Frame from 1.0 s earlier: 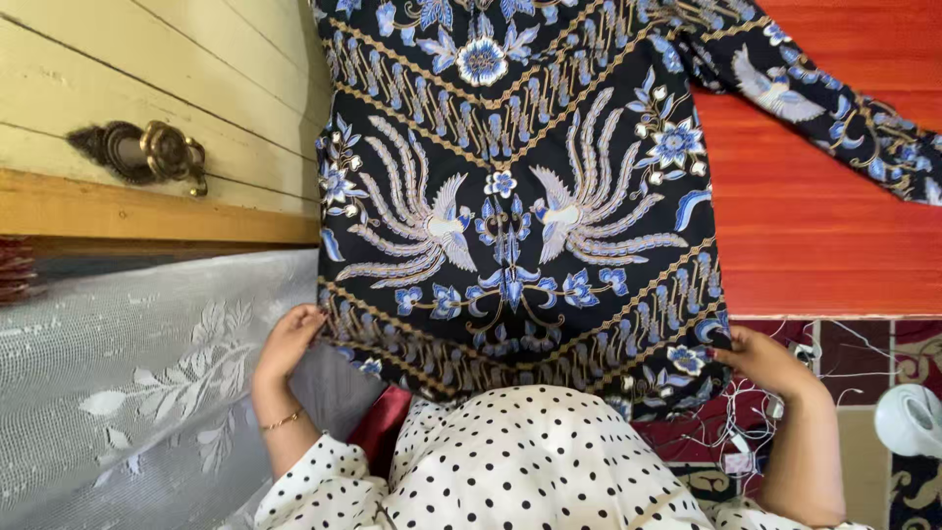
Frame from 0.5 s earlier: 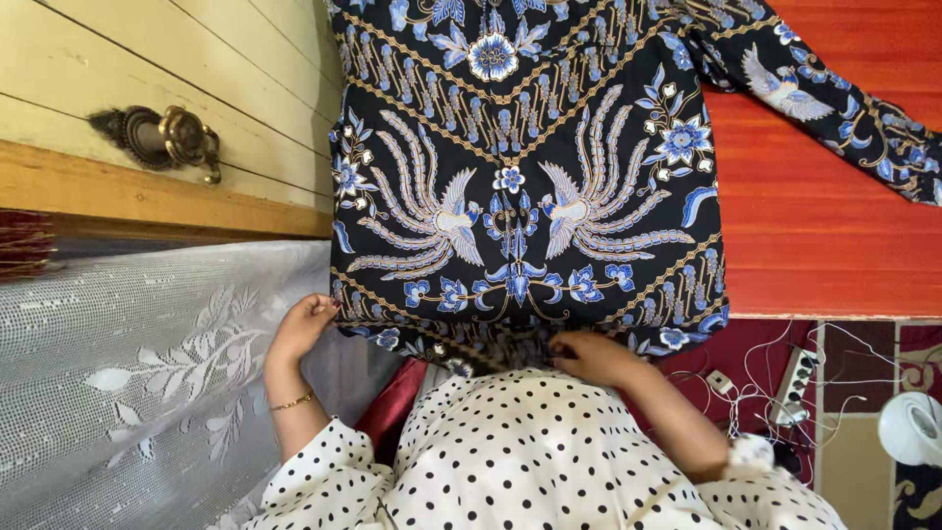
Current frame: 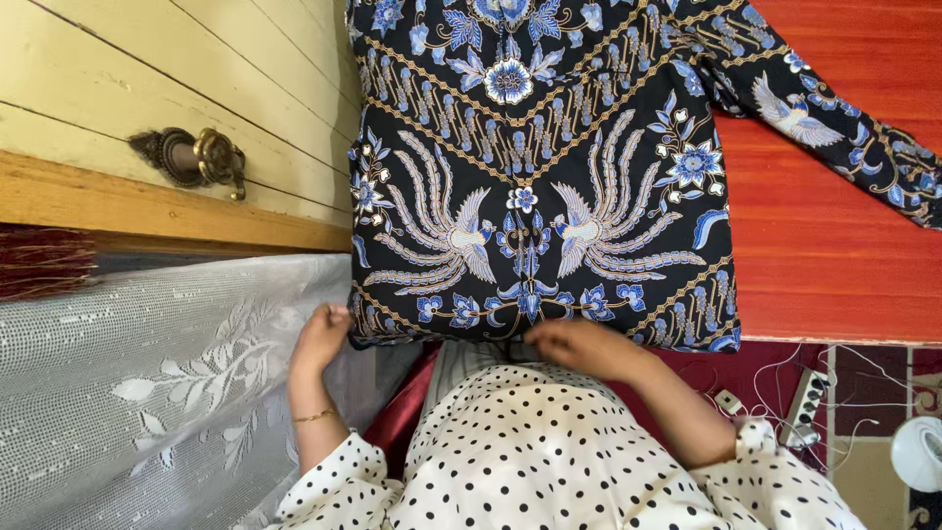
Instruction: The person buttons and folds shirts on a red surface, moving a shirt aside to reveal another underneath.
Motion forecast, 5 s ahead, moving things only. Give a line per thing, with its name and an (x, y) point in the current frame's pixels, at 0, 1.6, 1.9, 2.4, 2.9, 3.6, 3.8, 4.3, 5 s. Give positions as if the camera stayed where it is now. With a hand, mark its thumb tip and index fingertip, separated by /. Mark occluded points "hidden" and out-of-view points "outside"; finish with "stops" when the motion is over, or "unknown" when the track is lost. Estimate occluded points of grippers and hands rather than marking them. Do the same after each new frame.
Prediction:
black batik shirt with blue flowers and birds: (521, 177) (530, 144) (558, 114) (522, 162) (513, 167) (510, 159) (504, 159) (495, 163) (497, 167)
left hand: (346, 319)/(343, 314) (561, 144)/(544, 103) (510, 130)/(512, 114) (467, 216)/(462, 217) (454, 234)/(451, 230) (475, 167)/(460, 145) (585, 80)/(578, 45) (655, 13)/outside (593, 45)/outside

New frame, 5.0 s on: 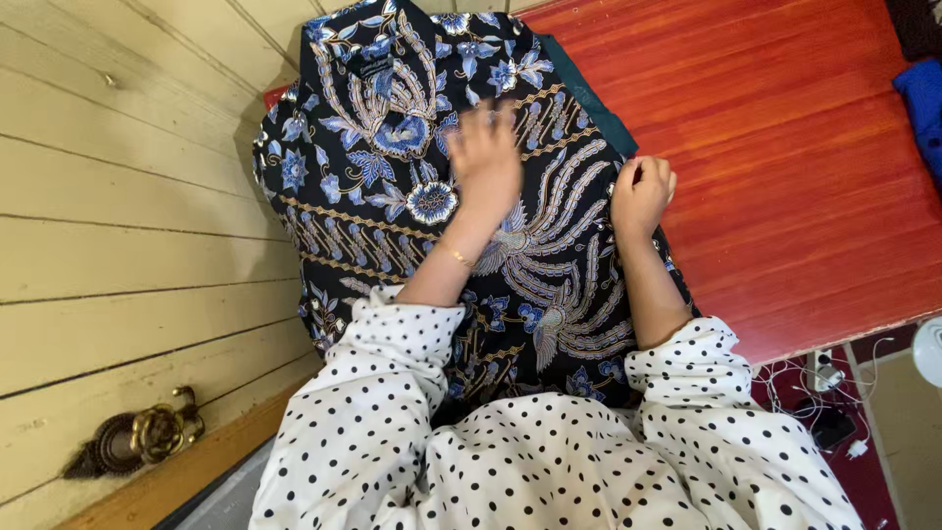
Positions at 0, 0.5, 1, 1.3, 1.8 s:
left hand: (512, 148)/(505, 100) (486, 165)/(460, 132) (488, 156)/(460, 123) (519, 144)/(496, 120) (819, 221)/(837, 191)
right hand: (632, 161)/(633, 166) (597, 215)/(609, 180) (677, 258)/(688, 248) (800, 251)/(809, 264) outside

